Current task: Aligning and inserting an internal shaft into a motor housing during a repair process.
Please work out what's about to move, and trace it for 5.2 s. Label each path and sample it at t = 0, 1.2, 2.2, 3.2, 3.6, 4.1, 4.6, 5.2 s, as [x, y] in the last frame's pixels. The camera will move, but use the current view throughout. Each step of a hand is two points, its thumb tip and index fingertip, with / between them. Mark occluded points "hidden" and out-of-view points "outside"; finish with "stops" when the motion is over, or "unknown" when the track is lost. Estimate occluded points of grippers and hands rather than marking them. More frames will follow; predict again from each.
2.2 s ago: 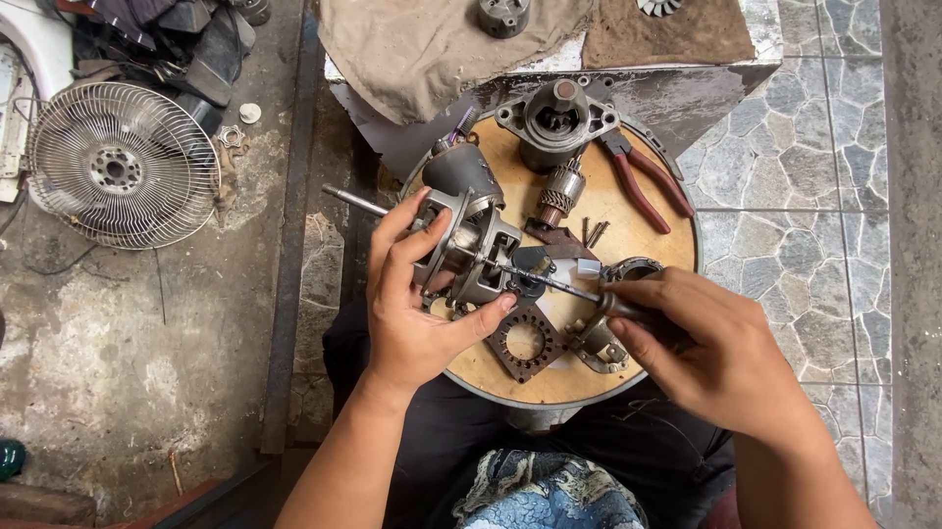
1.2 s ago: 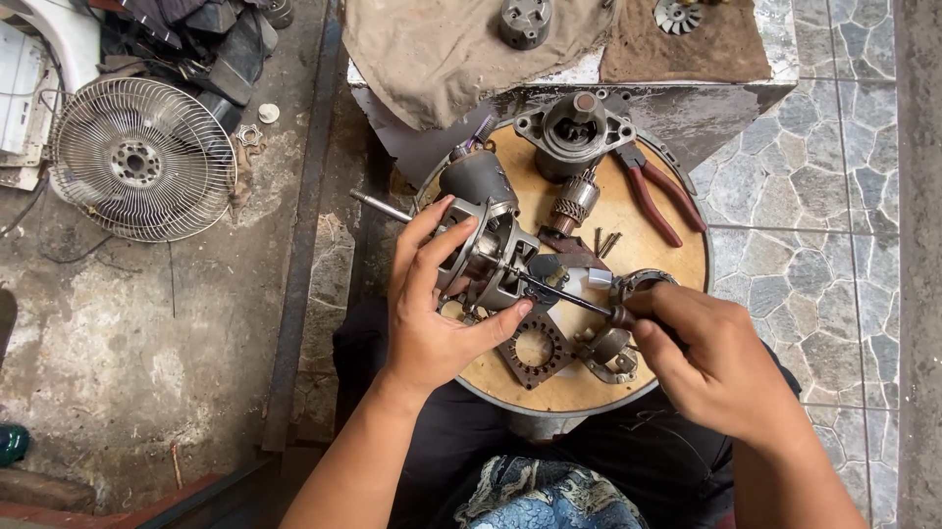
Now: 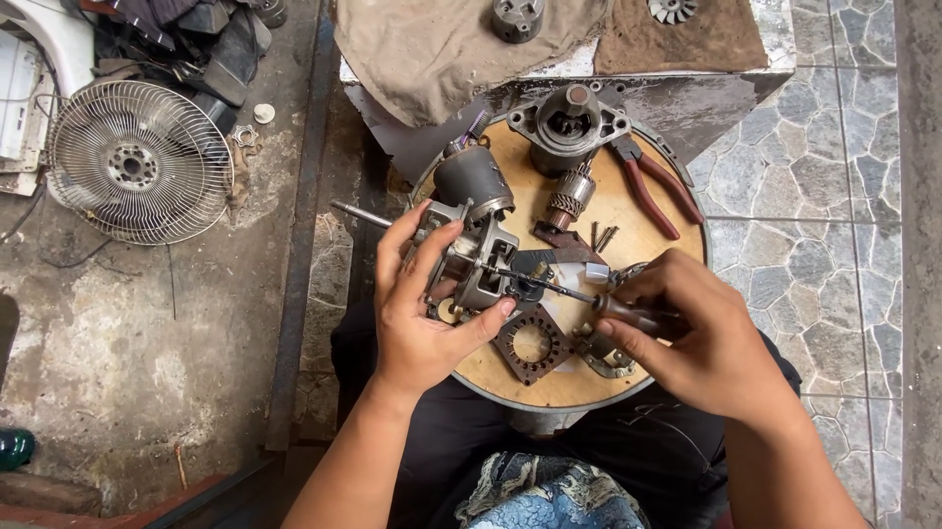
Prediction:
metal fan motor housing with shaft and rotor: [474, 262] [476, 261] [489, 266] [488, 268] [460, 265] [478, 269] [500, 265] [542, 279]
screwdriver with brown handle: [596, 301] [595, 306] [546, 304] [539, 282] [647, 203] [602, 214] [643, 199] [598, 262]
long thin screw: [477, 263] [476, 260] hidden hidden [622, 217] hidden hidden hidden
left hand: [504, 300]/[460, 235] [505, 297]/[459, 233] [535, 306]/[484, 242] [535, 302]/[482, 241] [502, 306]/[445, 244] [519, 310]/[466, 245] [539, 312]/[453, 225] [564, 355]/[520, 234]
right hand: [603, 330]/[622, 308] [616, 319]/[596, 298] [561, 309]/[544, 270] [551, 296]/[549, 272] [641, 227]/[666, 235] [611, 234]/[616, 233] [624, 233]/[658, 252] [559, 342]/[563, 256]

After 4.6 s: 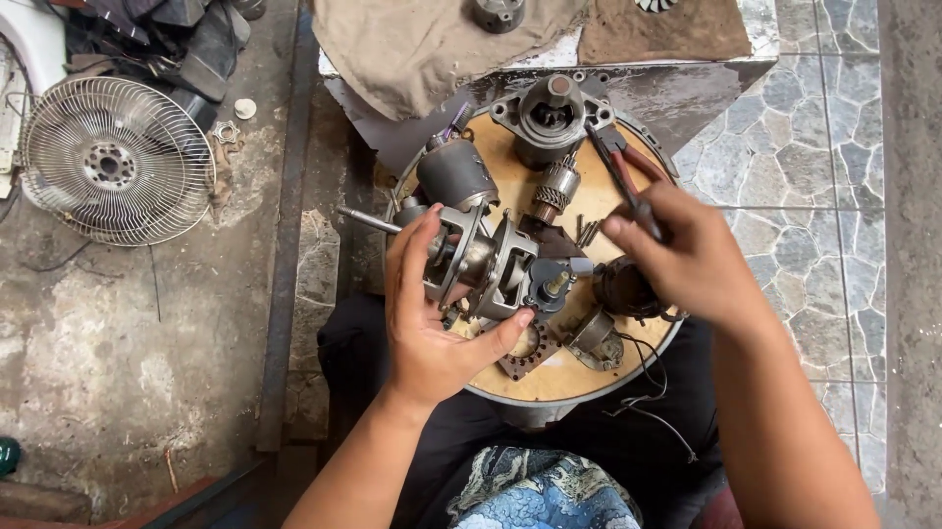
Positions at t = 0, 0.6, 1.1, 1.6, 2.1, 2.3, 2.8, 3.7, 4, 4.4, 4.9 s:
metal fan motor housing with shaft and rotor: [483, 262] [526, 275] [539, 273] [539, 278] [525, 297] [528, 297] [530, 300] [533, 299] [530, 302] [534, 296] [543, 294]
screwdriver with brown handle: [627, 191] [583, 256] [614, 250] [639, 265] [632, 285] [630, 275] [634, 275] [652, 273] [652, 274] [662, 273] [676, 273]
left hand: [523, 309]/[433, 222] [550, 351]/[499, 230] [505, 319]/[408, 235] [491, 322]/[333, 217] [495, 364]/[475, 210] [502, 359]/[484, 220] [499, 360]/[484, 228] [494, 354]/[479, 236] [485, 357]/[471, 231] [465, 340]/[455, 222] [459, 332]/[453, 215]
right hand: [608, 226]/[643, 245] [544, 338]/[548, 251] [572, 330]/[564, 246] [565, 351]/[587, 244] [559, 368]/[577, 249] [568, 363]/[574, 249] [574, 365]/[574, 255] [589, 365]/[591, 256] [587, 368]/[588, 258] [593, 365]/[598, 256] [605, 365]/[609, 256]

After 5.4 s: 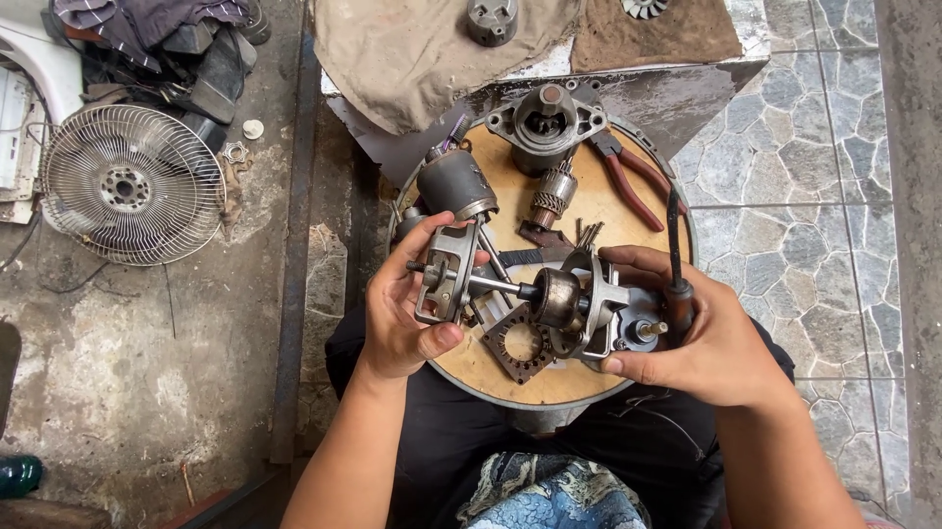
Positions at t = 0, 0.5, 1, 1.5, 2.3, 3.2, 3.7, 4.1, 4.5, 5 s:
metal fan motor housing with shaft and rotor: [545, 297] [541, 297] [538, 296] [549, 310] [543, 299] [565, 272] [525, 267] [484, 281] [515, 320] [533, 327]
screwdriver with brown handle: [677, 273] [666, 304] [671, 262] [687, 280] [659, 272] [679, 242] [618, 262] [644, 283] [560, 282] [602, 272]
left hand: [453, 331]/[447, 219] [424, 300]/[426, 210] [435, 330]/[417, 226] [474, 370]/[442, 253] [509, 356]/[407, 198] [470, 350]/[475, 259] [574, 366]/[467, 232] [530, 336]/[456, 229] [535, 391]/[492, 262] [561, 387]/[502, 273]
right hand: [609, 367]/[613, 256] [587, 375]/[607, 262] [610, 359]/[600, 259] [622, 374]/[616, 263] [598, 366]/[597, 255] [630, 332]/[595, 233] [550, 337]/[579, 229] [582, 347]/[606, 239] [529, 403]/[531, 256] [556, 390]/[555, 265]

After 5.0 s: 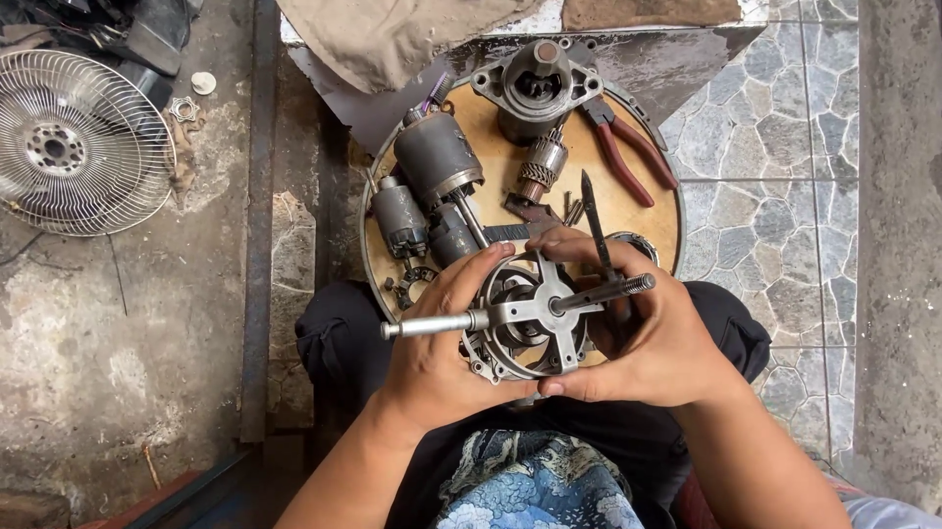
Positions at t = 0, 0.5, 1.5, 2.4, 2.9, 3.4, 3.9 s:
metal fan motor housing with shaft and rotor: [527, 317] [522, 293] [529, 290] [539, 299] [538, 296] [542, 271] [555, 276]
screwdriver with brown handle: [605, 259] [597, 244] [596, 251] [623, 274] [603, 276] [649, 220] [673, 227]
left hand: [554, 379]/[494, 259] [554, 347]/[497, 243] [551, 348]/[495, 227] [561, 347]/[495, 242] [549, 335]/[488, 243] [536, 344]/[472, 215] [542, 346]/[482, 271]
right hand: [553, 387]/[552, 250] [590, 333]/[571, 234] [543, 348]/[542, 222] [552, 364]/[567, 231] [552, 358]/[550, 232] [579, 310]/[582, 207] [607, 327]/[606, 203]

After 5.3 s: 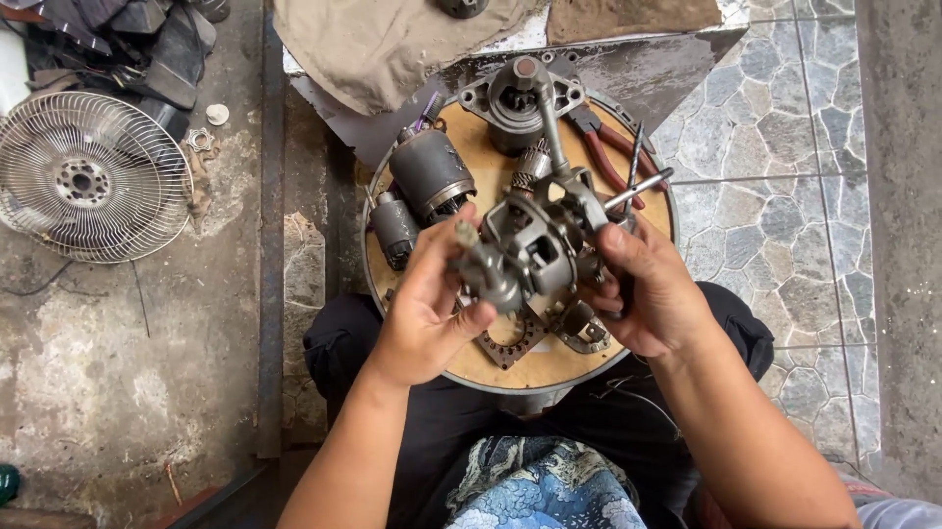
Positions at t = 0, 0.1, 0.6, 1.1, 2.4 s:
metal fan motor housing with shaft and rotor: [542, 242] [536, 256] [514, 285] [494, 283] [479, 299]
screwdriver with brown handle: [629, 198] [614, 208] [571, 212] [565, 229] [551, 272]
left hand: [499, 314]/[470, 213] [493, 358]/[461, 208] [501, 409]/[495, 233] [469, 401]/[479, 235] [475, 413]/[448, 236]
right hand: [606, 231]/[589, 216] [592, 242]/[570, 222] [563, 282]/[540, 231] [550, 268]/[535, 231] [522, 339]/[504, 241]

